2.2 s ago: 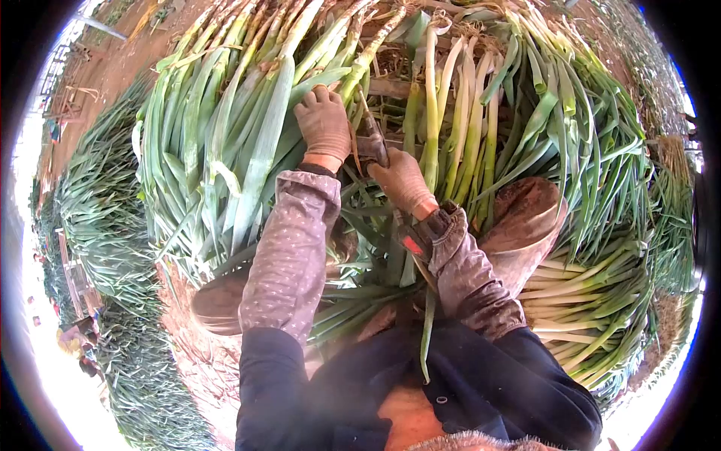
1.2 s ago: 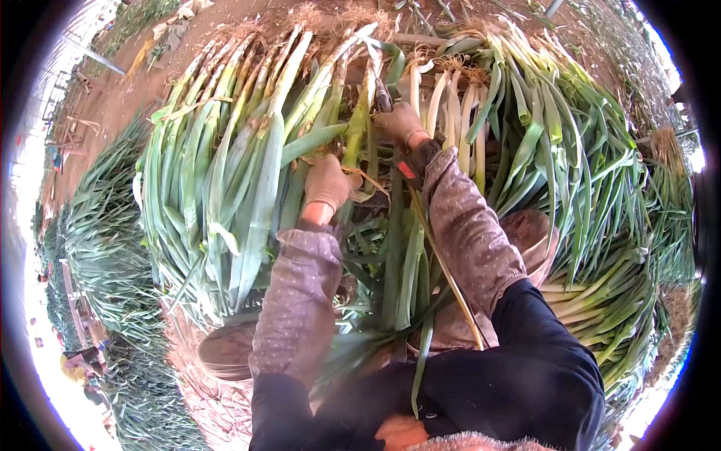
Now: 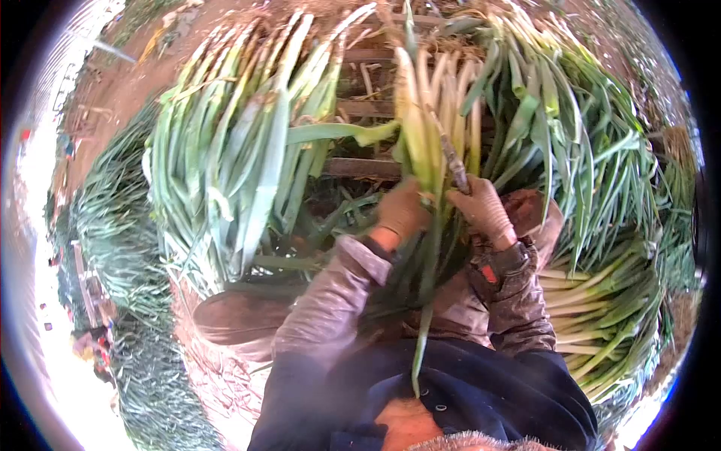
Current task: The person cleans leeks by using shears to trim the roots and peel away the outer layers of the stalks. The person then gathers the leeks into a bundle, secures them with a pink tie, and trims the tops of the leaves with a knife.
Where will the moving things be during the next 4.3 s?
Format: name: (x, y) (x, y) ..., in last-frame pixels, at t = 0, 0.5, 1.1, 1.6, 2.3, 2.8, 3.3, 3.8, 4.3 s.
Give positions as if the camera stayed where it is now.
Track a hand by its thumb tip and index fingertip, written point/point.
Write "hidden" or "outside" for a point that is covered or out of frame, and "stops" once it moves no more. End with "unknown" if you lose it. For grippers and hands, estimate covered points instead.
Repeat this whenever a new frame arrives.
metal shears-like peeling tool: (452, 159) (385, 166) (359, 193) (369, 211) (346, 143) (335, 91) (343, 103) (395, 211) (442, 172)
leek with a bent side leaf: (415, 141) (441, 161) stops
thick leek: hidden (279, 83) (301, 120) (323, 145) (318, 144) (314, 139) (308, 140) (334, 134) (418, 137)
left hand: (427, 217)/(419, 192) (309, 125)/(278, 106) (324, 165)/(292, 149) (335, 183)/(314, 172) (332, 183)/(319, 174) (323, 183)/(320, 170) (321, 186)/(316, 170) (349, 186)/(343, 169) (415, 188)/(415, 171)
right hand: (447, 195)/(450, 191) (396, 201)/(406, 200) (369, 234)/(385, 225) (380, 247)/(391, 240) (358, 178)/(371, 172) (341, 116)/(355, 114) (354, 135)/(367, 133) (411, 252)/(422, 242) (437, 212)/(443, 206)

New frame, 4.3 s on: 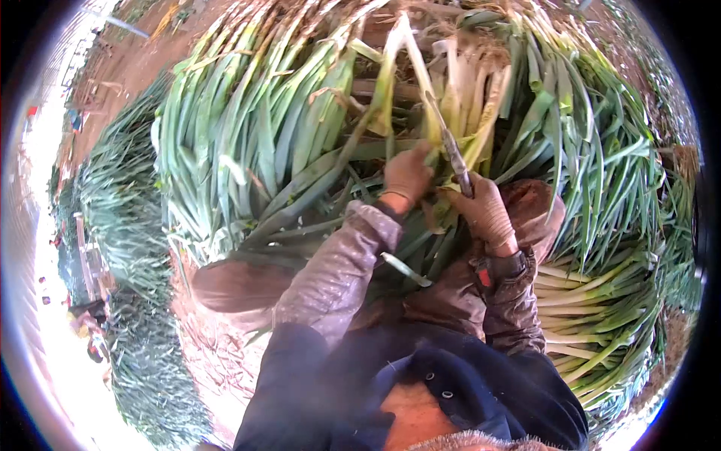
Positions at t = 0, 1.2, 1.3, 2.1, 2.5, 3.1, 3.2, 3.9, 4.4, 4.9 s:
metal shears-like peeling tool: (454, 154) (411, 219) (410, 221) (393, 156) (394, 131) (402, 72) (404, 66) (366, 123) (367, 81) (370, 38)
slender leek: hidden (383, 135) (377, 136) (374, 133) (369, 129) (368, 124) (369, 122) (386, 109) stops
leek with loose white skin: hidden hidden hidden hidden hidden hidden hidden (293, 81) (320, 54) (327, 34)
left hand: (425, 170)/(425, 153) (382, 169)/(368, 163) (379, 168)/(366, 163) (371, 162)/(366, 159) (366, 158)/(362, 155) (362, 160)/(362, 155) (363, 161)/(362, 155) (331, 117)/(336, 115) (345, 90)/(345, 82) (344, 79)/(342, 74)
right hand: (446, 193)/(452, 188) (405, 261)/(421, 256) (405, 264)/(419, 258) (386, 191)/(409, 196) (383, 158)/(406, 164) (399, 101)/(408, 98) (404, 95)/(406, 89) (360, 154)/(379, 157) (368, 105)/(381, 104) (369, 60)/(383, 61)

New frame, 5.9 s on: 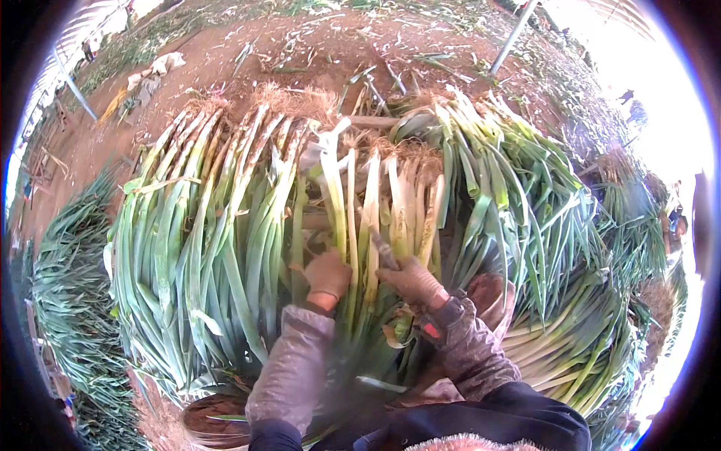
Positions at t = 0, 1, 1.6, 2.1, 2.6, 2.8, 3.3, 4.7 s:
metal shears-like peeling tool: (384, 251) (334, 266) (328, 285) (310, 226) (309, 180) (312, 172) (334, 227) (334, 262)
leek with loose white skin: (338, 214) (373, 259) stops
leek with pale green stalk: hidden (279, 210) (295, 253) (295, 251) (294, 246) (295, 247) (313, 262) (339, 251)
left hand: (344, 265)/(335, 262) (283, 249)/(266, 232) (308, 298)/(287, 284) (307, 298)/(288, 286) (303, 301)/(289, 290) (305, 306)/(291, 291) (319, 319)/(313, 307) (304, 274)/(283, 258)
right hand: (378, 271)/(390, 276) (333, 301)/(347, 301) (332, 316)/(347, 311) (307, 253)/(327, 248) (303, 205)/(317, 206) (309, 201)/(318, 197) (337, 254)/(351, 256) (331, 291)/(354, 289)

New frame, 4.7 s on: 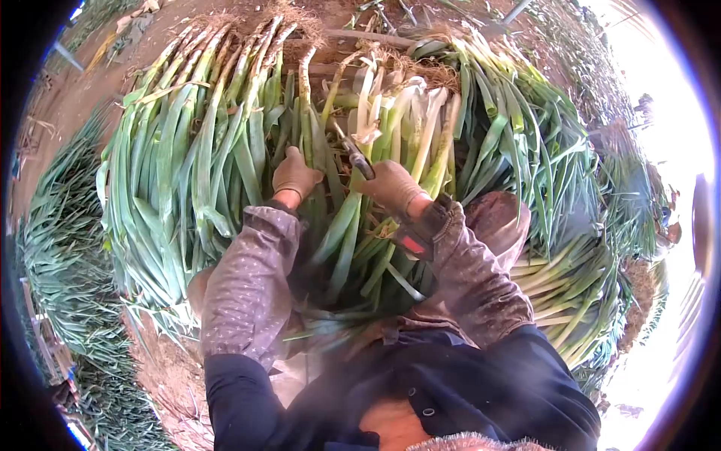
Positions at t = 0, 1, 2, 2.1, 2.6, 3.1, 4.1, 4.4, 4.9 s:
metal shears-like peeling tool: (357, 157) (347, 85) (332, 172) (329, 163) (320, 125) (304, 84) (304, 147) (335, 180) (321, 218)
thin leek: (306, 130) (321, 134) (301, 126) (306, 128) (300, 122) (301, 121) hidden hidden hidden
thin leek with brownish skin: hidden hidden hidden hidden hidden hidden (252, 86) (269, 107) (283, 157)
left hand: (320, 173)/(298, 158) (328, 173)/(308, 161) (304, 160)/(299, 161) (304, 160)/(301, 163) (314, 165)/(303, 162) (316, 166)/(299, 158) (246, 117)/(232, 98) (257, 163)/(249, 138) (292, 208)/(277, 194)
right hand: (354, 185)/(375, 187) (352, 117)/(351, 113) (335, 206)/(357, 203) (329, 194)/(350, 190) (321, 153)/(338, 148) (304, 107)/(318, 106) (305, 182)/(325, 184) (340, 219)/(358, 218) (320, 253)/(343, 249)

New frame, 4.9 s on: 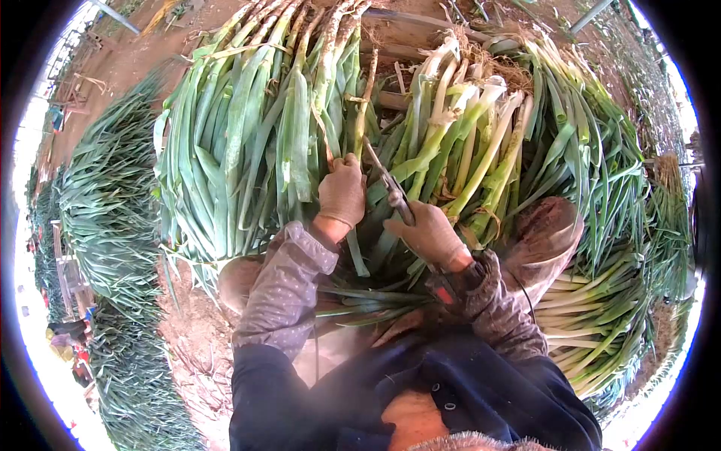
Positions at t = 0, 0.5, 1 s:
metal shears-like peeling tool: (394, 192) (386, 130) (388, 89)
left hand: (364, 178)/(350, 162) (364, 175)/(351, 164) (374, 187)/(365, 172)
right hand: (389, 226)/(410, 226) (374, 155)/(398, 161) (380, 108)/(396, 122)

